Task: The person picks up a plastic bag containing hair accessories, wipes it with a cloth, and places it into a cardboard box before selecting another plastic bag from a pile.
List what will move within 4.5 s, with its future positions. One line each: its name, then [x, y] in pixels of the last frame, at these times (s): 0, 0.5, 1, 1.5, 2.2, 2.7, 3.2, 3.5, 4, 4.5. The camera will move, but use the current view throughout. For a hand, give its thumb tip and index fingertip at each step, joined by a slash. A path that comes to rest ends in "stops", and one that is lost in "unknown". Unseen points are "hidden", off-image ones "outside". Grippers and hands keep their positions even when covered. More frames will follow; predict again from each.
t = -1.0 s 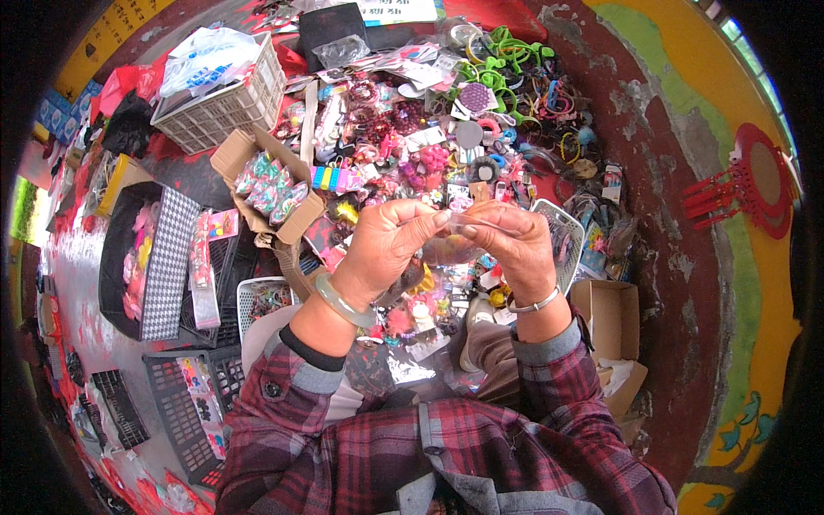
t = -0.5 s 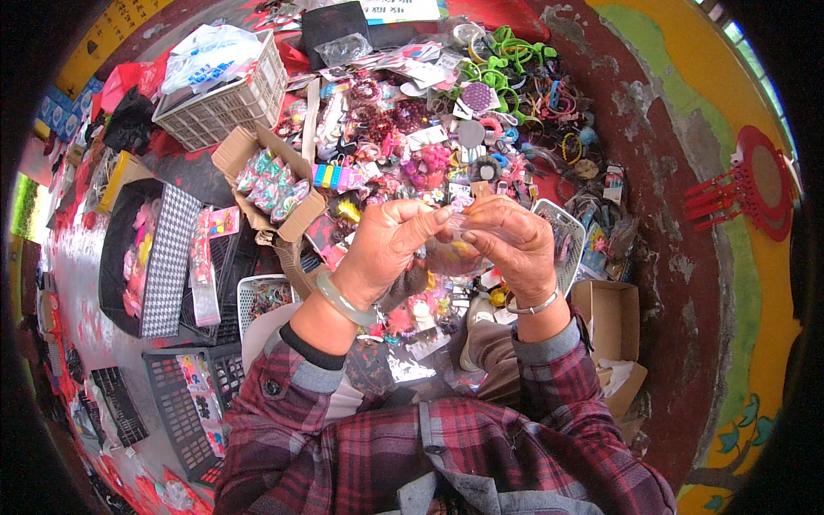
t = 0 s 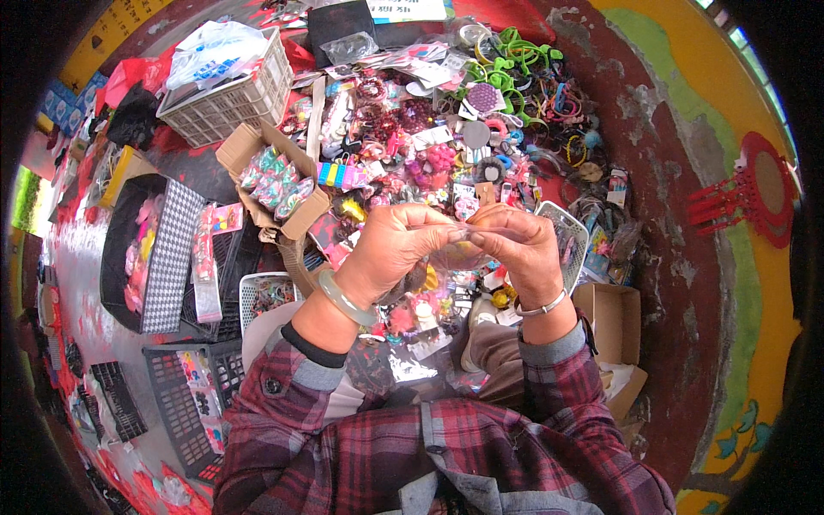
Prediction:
clear zip bag of hair accessories: [457, 251] [453, 255] [451, 256] [452, 251] [410, 213] [459, 218] [447, 217] [449, 223] [448, 243] [441, 271]
grey-brown wiping cloth: [408, 282] [405, 285] [406, 282] [394, 281] [361, 255] [380, 260] [390, 259] [388, 265] [403, 264] hidden
left hand: [453, 232]/[460, 234] [457, 237]/[458, 237] [449, 236]/[450, 240] [441, 227]/[438, 235] [376, 181]/[377, 188] [413, 200]/[418, 192] [422, 198]/[428, 201] [426, 200]/[428, 203] [441, 228]/[443, 225] [428, 264]/[433, 256]
right hand: [475, 241]/[474, 234] [469, 241]/[469, 238] [467, 245]/[472, 241] [493, 243]/[501, 246] [464, 215]/[459, 168] [502, 194]/[483, 195] [484, 206]/[473, 196] [488, 211]/[482, 210] [478, 233]/[473, 229] [455, 257]/[457, 253]

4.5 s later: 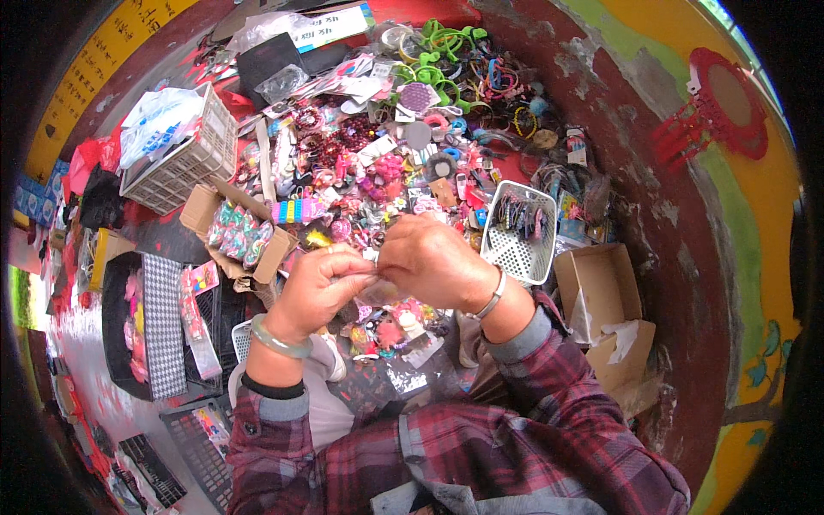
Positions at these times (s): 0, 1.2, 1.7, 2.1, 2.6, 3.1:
clear zip bag of hair accessories: [381, 286] [363, 285] [324, 219] [373, 194] [416, 220] [431, 224]
grey-brown wiping cloth: hidden hidden [323, 301] [324, 283] [340, 302] [360, 308]
left hand: [367, 282]/[372, 273] [324, 273]/[328, 283] [253, 218]/[272, 218] [304, 218]/[317, 218] [346, 235]/[363, 235] [379, 245]/[391, 245]
right hand: [391, 269]/[391, 265] [425, 256]/[409, 240] [397, 224]/[362, 212] [449, 170]/[410, 174] [461, 175]/[442, 165] [464, 178]/[448, 163]

